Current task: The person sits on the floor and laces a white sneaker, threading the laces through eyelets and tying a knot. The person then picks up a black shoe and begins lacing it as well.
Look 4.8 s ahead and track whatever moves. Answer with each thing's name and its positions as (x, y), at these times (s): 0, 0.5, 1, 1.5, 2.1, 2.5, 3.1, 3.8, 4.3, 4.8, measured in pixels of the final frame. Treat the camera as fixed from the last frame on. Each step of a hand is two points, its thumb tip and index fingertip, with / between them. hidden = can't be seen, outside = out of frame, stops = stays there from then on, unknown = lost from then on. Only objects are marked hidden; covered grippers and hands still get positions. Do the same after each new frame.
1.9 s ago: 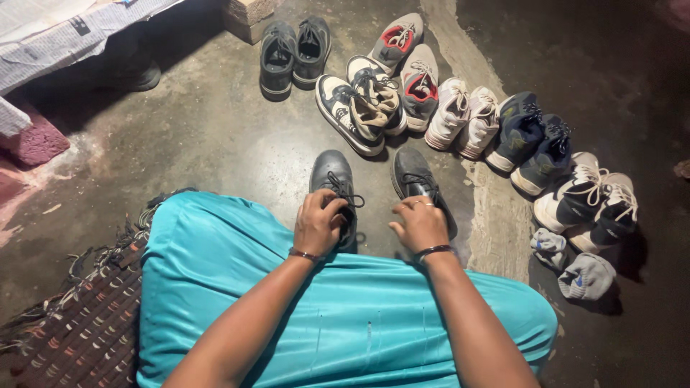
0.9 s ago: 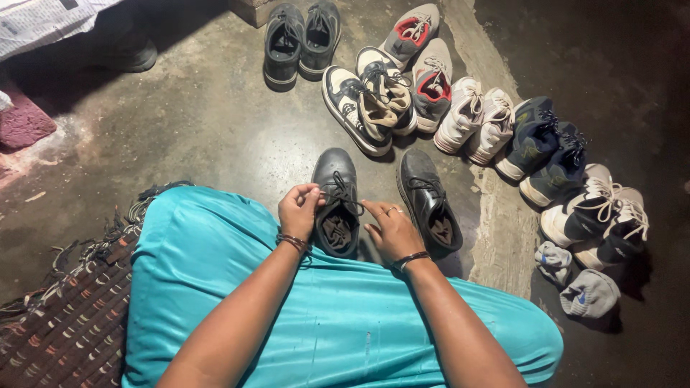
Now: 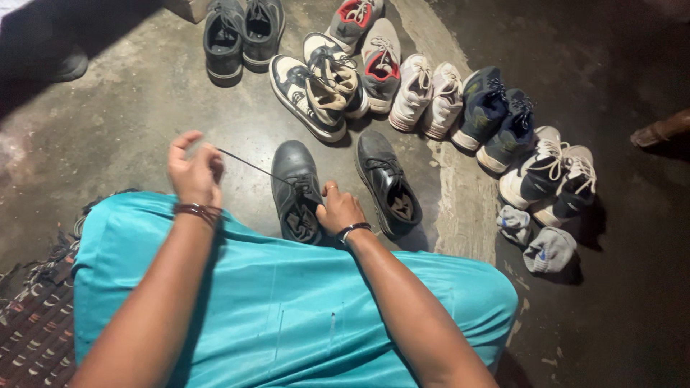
black shoelace: (270, 175) (245, 167) (295, 188) (297, 192) (330, 190) (303, 190) (279, 190) (306, 188) (316, 186) (335, 185)
left hand: (212, 148)/(194, 134) (153, 118)/(143, 119) (297, 204)/(293, 198) (302, 213)/(285, 183) (294, 211)/(296, 198) (298, 211)/(298, 196) (229, 182)/(220, 184) (296, 201)/(288, 193) (293, 201)/(287, 192) (294, 202)/(286, 183)
right hand: (320, 207)/(327, 189) (321, 208)/(324, 190) (324, 214)/(305, 197) (317, 197)/(320, 192) (407, 147)/(415, 145) (327, 197)/(334, 171) (326, 205)/(310, 191) (328, 206)/(308, 193) (334, 189)/(341, 184) (383, 158)/(400, 148)

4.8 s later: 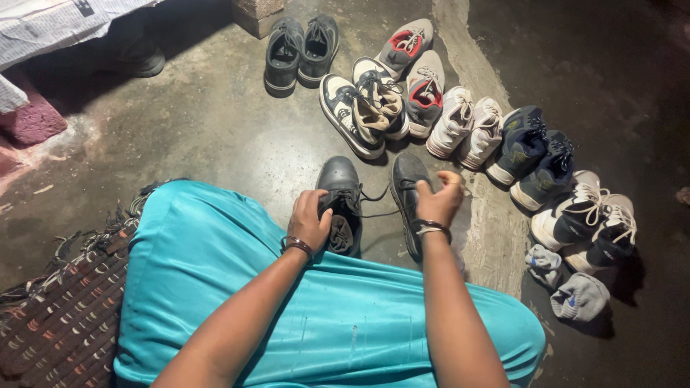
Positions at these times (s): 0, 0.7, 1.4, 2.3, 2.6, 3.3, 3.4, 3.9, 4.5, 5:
black shoelace: (369, 200) (351, 201) (325, 194) (333, 199) (334, 201) (336, 200) (336, 200) (364, 192) (373, 205) (356, 202)
left hand: (329, 210)/(325, 192) (338, 184)/(333, 180) (304, 132)/(304, 130) (329, 205)/(322, 200) (327, 206)/(322, 203) (332, 209)/(326, 204) (332, 209)/(327, 204) (332, 208)/(327, 205) (337, 224)/(345, 207) (341, 234)/(348, 222)
right hand: (419, 181)/(436, 173) (356, 220)/(367, 200) (360, 219)/(368, 202) (362, 213)/(357, 195) (367, 217)/(352, 198) (352, 218)/(357, 208) (353, 213)/(360, 206) (406, 175)/(402, 177) (415, 188)/(431, 178) (356, 224)/(370, 196)

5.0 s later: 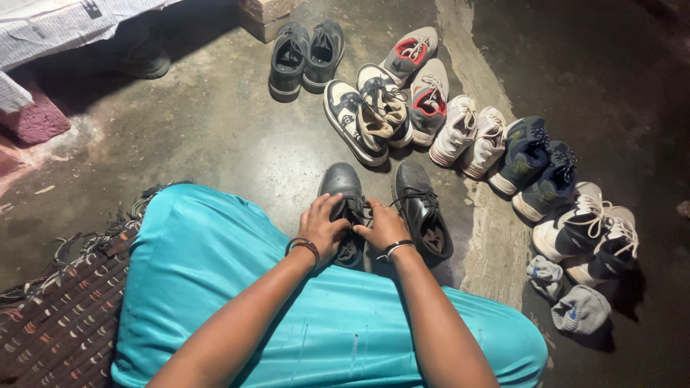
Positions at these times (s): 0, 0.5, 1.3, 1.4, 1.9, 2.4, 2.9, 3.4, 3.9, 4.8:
black shoelace: (356, 207) (340, 211) (307, 193) (305, 192) (331, 207) (348, 215) (353, 203) (308, 151) (207, 125) (376, 192)
left hand: (341, 238)/(348, 227) (322, 201)/(322, 212) (251, 163)/(260, 172) (236, 159)/(247, 166) (322, 202)/(321, 191) (347, 233)/(342, 230) (341, 202)/(340, 198) (259, 95)/(258, 90) (194, 104)/(191, 101) (381, 180)/(383, 177)
right hand: (356, 229)/(370, 201) (366, 222)/(374, 205) (367, 222)/(376, 208) (367, 222)/(373, 207) (359, 225)/(368, 209) (356, 230)/(358, 224) (355, 228)/(368, 225) (360, 226)/(367, 225) (354, 227)/(368, 227) (385, 194)/(381, 184)

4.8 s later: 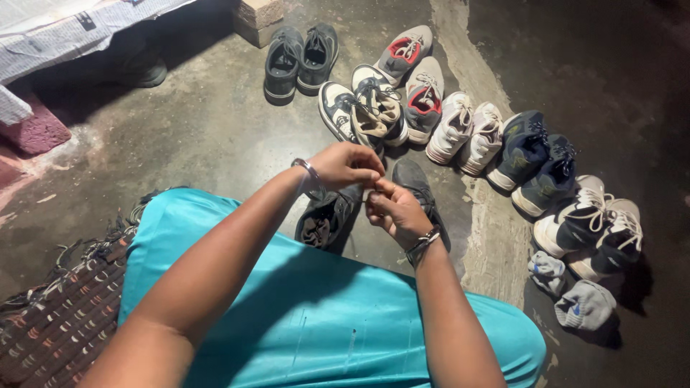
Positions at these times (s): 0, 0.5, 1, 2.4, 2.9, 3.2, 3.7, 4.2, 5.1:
black leather shoe: (329, 214) (329, 214) (329, 214) (338, 201) (334, 203) (336, 199) (338, 198) (337, 197) (346, 198)
black shoelace: (369, 190) (370, 173) (360, 190) (360, 217) (381, 202) (366, 188) (370, 186) (372, 185) (348, 195)
left hand: (373, 177)/(376, 175) (280, 173)/(281, 173) (273, 177)/(273, 174) (345, 213)/(343, 205) (320, 201)/(320, 191) (328, 208)/(329, 199) (335, 207)/(336, 201) (337, 209)/(338, 203) (329, 188)/(331, 188)
right hand: (378, 191)/(374, 181) (481, 170)/(471, 176) (450, 176)/(448, 183) (365, 208)/(366, 204) (416, 178)/(419, 175) (352, 204)/(352, 198) (350, 209)/(347, 200) (348, 209)/(344, 199) (366, 209)/(374, 189)

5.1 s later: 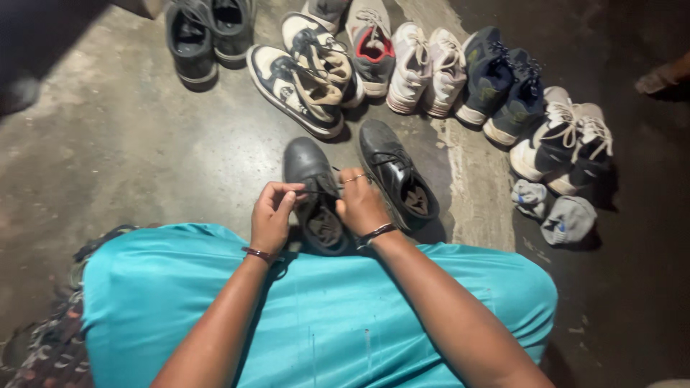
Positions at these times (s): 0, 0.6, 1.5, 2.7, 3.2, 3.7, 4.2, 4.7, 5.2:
black leather shoe: (314, 194) (325, 202) (317, 210) stops
black shoelace: (315, 192) (242, 196) (287, 189) (289, 204) (289, 208) (290, 209) (290, 208) (293, 209) (272, 192)
left hand: (291, 192)/(293, 190) (114, 196)/(94, 196) (199, 181)/(196, 180) (291, 207)/(288, 204) (290, 212)/(287, 210) (288, 212)/(284, 212) (288, 212)/(284, 212) (288, 211)/(283, 209) (124, 188)/(111, 186)
right hand: (338, 201)/(341, 177) (343, 211)/(354, 178) (377, 184)/(377, 181) (408, 149)/(389, 149) (395, 156)/(389, 143) (417, 144)/(397, 142) (409, 144)/(402, 143) (419, 140)/(418, 141) (421, 144)/(422, 145)

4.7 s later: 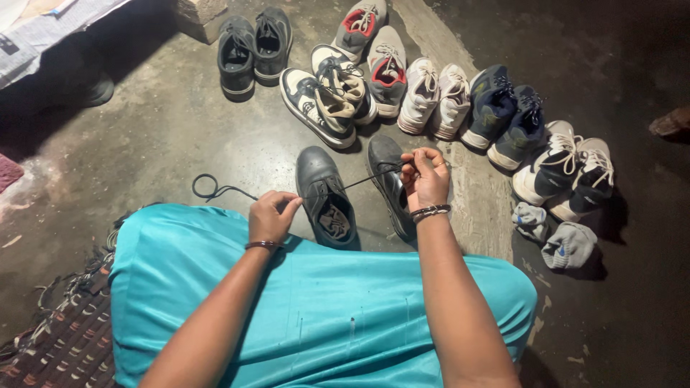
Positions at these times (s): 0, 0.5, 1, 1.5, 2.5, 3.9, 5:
black shoelace: (304, 198) (288, 183) (278, 186) (289, 177) (348, 186) (370, 155) (412, 180)
left hand: (299, 199)/(295, 198) (173, 163)/(163, 161) (144, 150)/(131, 153) (205, 96)/(193, 101) (351, 175)/(341, 172) (347, 166)/(349, 161) (378, 172)/(388, 153)
right hand: (421, 150)/(420, 152) (425, 156)/(426, 158) (423, 155)/(422, 156) (428, 152)/(425, 149) (364, 171)/(355, 172) (414, 142)/(417, 132) (443, 133)/(450, 125)

